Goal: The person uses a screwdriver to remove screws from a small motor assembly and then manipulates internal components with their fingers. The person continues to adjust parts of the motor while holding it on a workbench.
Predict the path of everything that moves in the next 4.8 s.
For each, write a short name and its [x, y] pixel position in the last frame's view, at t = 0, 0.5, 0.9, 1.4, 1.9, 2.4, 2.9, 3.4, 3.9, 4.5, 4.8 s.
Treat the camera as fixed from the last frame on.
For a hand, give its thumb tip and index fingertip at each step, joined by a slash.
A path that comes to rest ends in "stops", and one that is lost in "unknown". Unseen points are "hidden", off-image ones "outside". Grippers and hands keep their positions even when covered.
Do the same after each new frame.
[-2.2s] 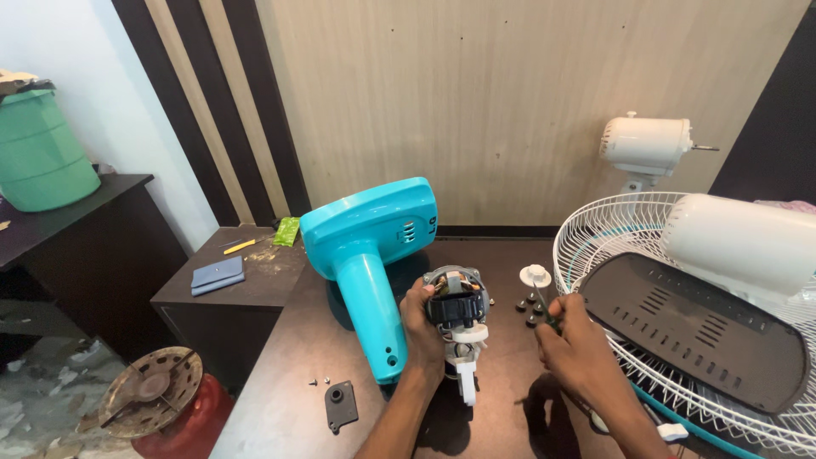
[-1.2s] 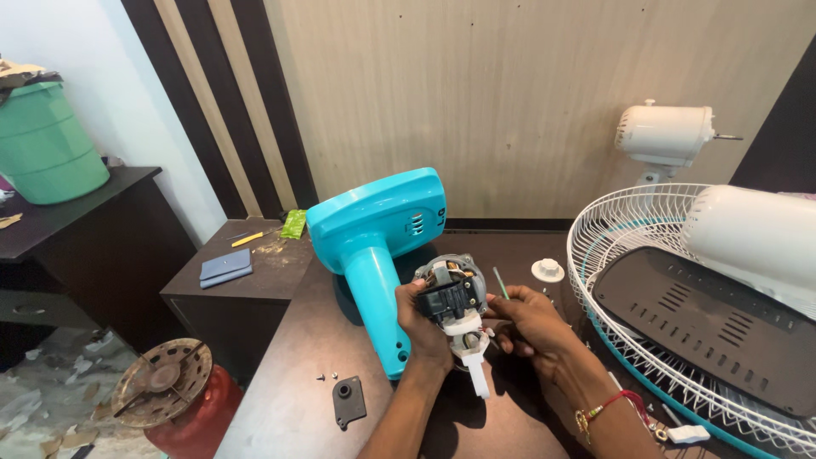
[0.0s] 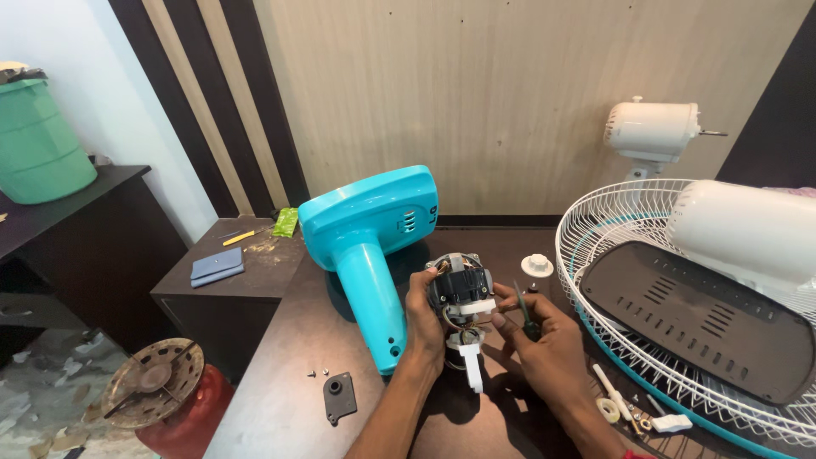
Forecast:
fan motor assembly with white bracket: [462, 303] [469, 303] [478, 294] [479, 284] [476, 280] [467, 276] [457, 273] stops
green-handled screwdriver: [527, 317] [529, 317] [540, 309] [545, 308] [543, 307] [515, 290] [504, 287] [495, 287] [505, 290] [520, 275] [502, 283]
left hand: [429, 269]/[467, 275] [435, 269]/[464, 268] [463, 278]/[453, 263] [464, 265]/[454, 267] [449, 260]/[449, 270] [438, 256]/[445, 270] [425, 255]/[439, 271] stops
right hand: [495, 318]/[498, 313] [498, 315]/[500, 311] [511, 303]/[512, 305] [521, 300]/[519, 299] [521, 298]/[513, 290] [494, 292]/[492, 279] [484, 290]/[483, 279] [479, 294]/[479, 278] [480, 291]/[491, 265] [480, 263]/[483, 239] [471, 276]/[466, 238]

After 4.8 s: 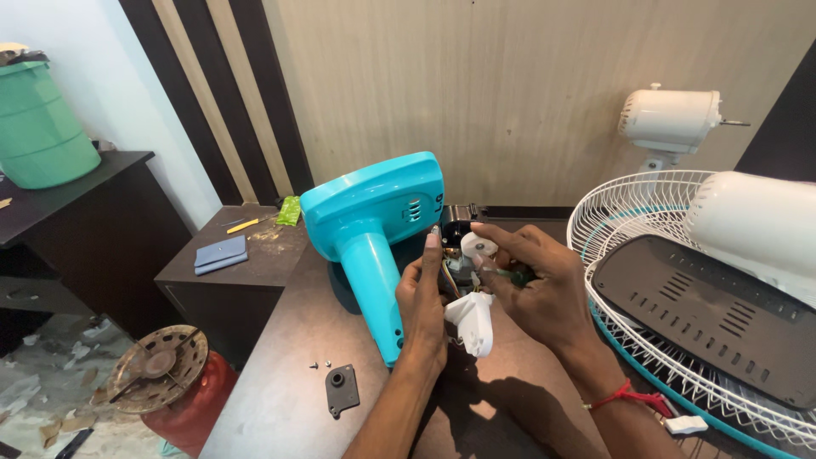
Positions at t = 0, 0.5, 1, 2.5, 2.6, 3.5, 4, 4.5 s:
green-handled screwdriver: [513, 273] [533, 282] [514, 286] [514, 292] [518, 290] [537, 267] [513, 281] [505, 291]
left hand: [435, 241]/[450, 258] [435, 241]/[455, 256] [426, 240]/[461, 258] [443, 243]/[453, 252] [448, 244]/[452, 250] [477, 255]/[455, 241] [474, 253]/[452, 243] [475, 255]/[446, 241]
right hand: [480, 265]/[475, 225] [494, 273]/[509, 223] [480, 281]/[478, 266] [477, 276]/[487, 245] [481, 278]/[497, 235] [503, 256]/[504, 231] [505, 295]/[504, 265] [504, 302]/[495, 286]

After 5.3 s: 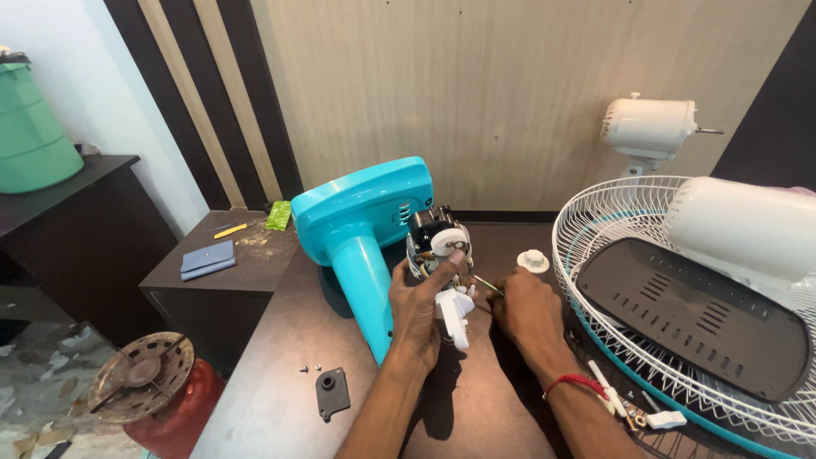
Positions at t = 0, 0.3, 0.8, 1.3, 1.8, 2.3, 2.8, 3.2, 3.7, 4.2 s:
green-handled screwdriver: [496, 291] [503, 288] [508, 289] [519, 279] [504, 308] [507, 304] [498, 307] [482, 342] stops
right hand: [496, 298]/[495, 285] [493, 299]/[501, 289] [498, 301]/[504, 295] [493, 292]/[493, 283] [494, 331]/[497, 314] [492, 327]/[501, 308] [485, 314]/[492, 286] [478, 328]/[484, 315] [521, 335]/[503, 329] [506, 292]/[499, 287]

